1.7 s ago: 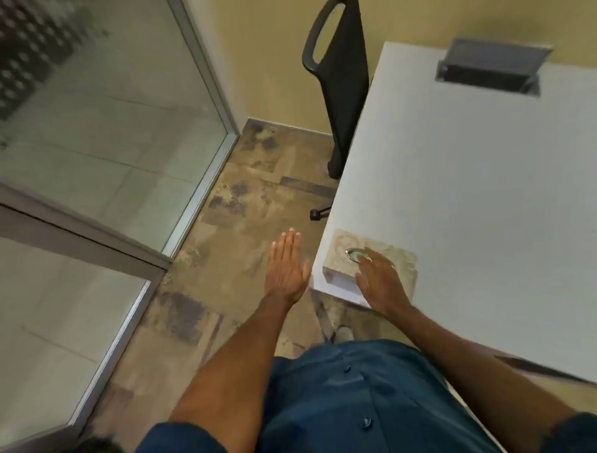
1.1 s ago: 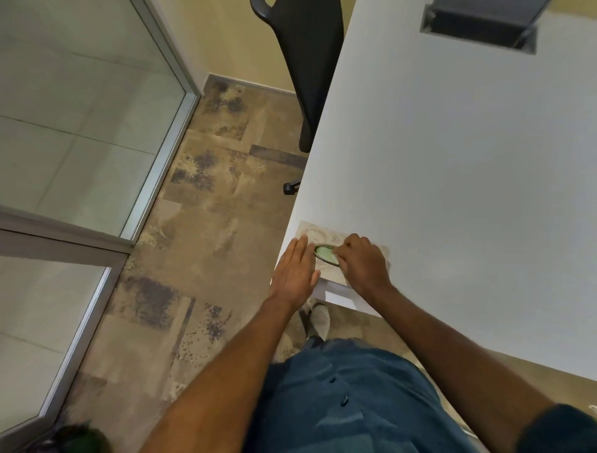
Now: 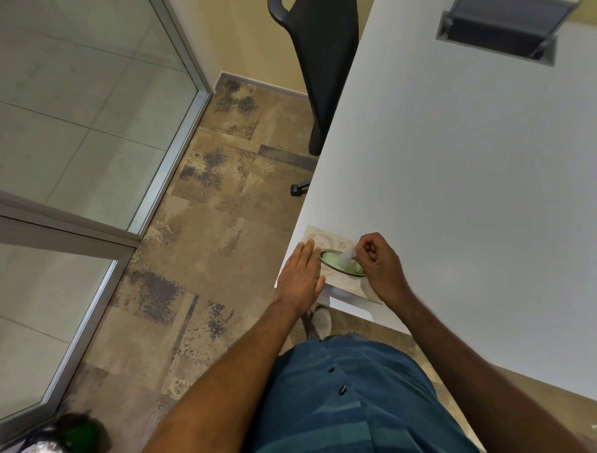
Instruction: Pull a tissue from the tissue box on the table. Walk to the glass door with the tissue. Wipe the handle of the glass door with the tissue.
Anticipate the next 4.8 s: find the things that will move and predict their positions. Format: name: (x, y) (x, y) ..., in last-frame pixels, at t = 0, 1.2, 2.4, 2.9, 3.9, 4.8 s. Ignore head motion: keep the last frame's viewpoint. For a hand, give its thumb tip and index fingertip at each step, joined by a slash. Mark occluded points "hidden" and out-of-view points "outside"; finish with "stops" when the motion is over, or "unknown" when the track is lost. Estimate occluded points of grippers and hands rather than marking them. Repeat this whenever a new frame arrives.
white paper tissue: (348, 255) (38, 284) outside outside outside outside
left hand: (325, 274)/(316, 244) (9, 282)/(15, 287) outside outside outside outside
right hand: (358, 246)/(358, 247) (26, 262)/(47, 264) outside outside outside outside

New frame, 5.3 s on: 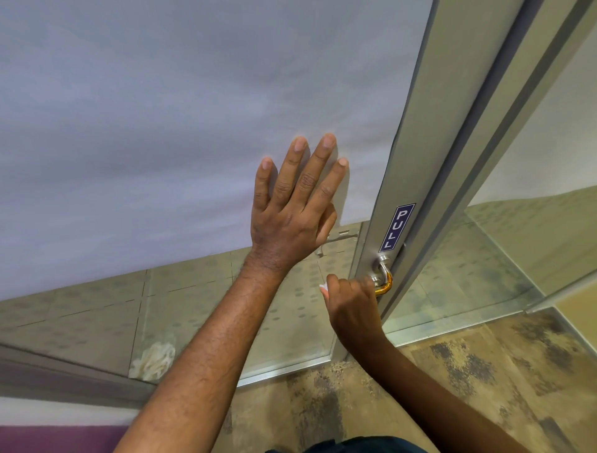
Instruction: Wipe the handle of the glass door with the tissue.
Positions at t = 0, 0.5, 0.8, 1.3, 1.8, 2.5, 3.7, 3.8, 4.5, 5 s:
white paper tissue: (325, 289) (324, 278) (324, 279) (324, 280) (341, 300) (348, 301) (356, 298) (362, 295) (359, 297) (357, 298)
right hand: (327, 288)/(335, 285) (330, 287)/(337, 294) (340, 293)/(335, 277) (326, 286)/(334, 286) (336, 302)/(356, 296) (342, 304)/(359, 298) (360, 294)/(365, 287) (369, 290)/(369, 284) (356, 302)/(367, 290) (361, 295)/(367, 295)

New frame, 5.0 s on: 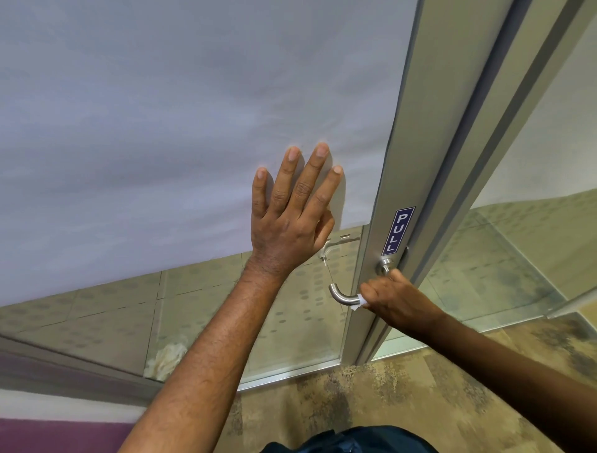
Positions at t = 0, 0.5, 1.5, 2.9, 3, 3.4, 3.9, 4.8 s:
white paper tissue: (359, 302) (354, 300) (364, 301) (382, 285) (380, 283) (383, 281) stops
right hand: (363, 299)/(370, 298) (368, 298)/(365, 300) (370, 308)/(367, 287) (385, 276)/(381, 282) (387, 276)/(380, 282) (390, 265)/(375, 275) (395, 272)/(379, 278) (393, 275)/(377, 277)

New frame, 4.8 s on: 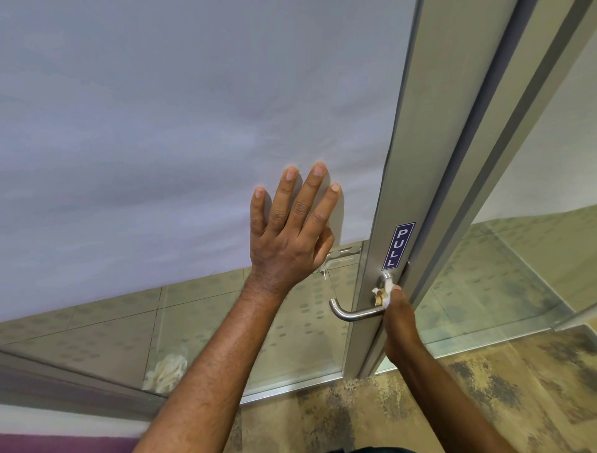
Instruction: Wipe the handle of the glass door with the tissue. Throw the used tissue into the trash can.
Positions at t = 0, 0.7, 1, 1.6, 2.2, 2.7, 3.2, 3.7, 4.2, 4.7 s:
white paper tissue: (383, 293) (382, 295) (384, 294) (374, 311) (332, 312) (330, 304) (331, 303) (186, 373) outside outside
left hand: (316, 216)/(326, 179) (315, 216)/(325, 178) (315, 216)/(325, 179) (315, 217)/(325, 181) (314, 216)/(323, 181) (315, 222)/(325, 182) (243, 293)/(247, 254) (105, 416)/(101, 382) outside outside
right hand: (394, 289)/(378, 291) (392, 290)/(381, 293) (386, 300)/(391, 286) (378, 313)/(378, 303) (336, 313)/(346, 314) (327, 305)/(337, 306) (331, 312)/(335, 295) (184, 374)/(177, 373) outside outside

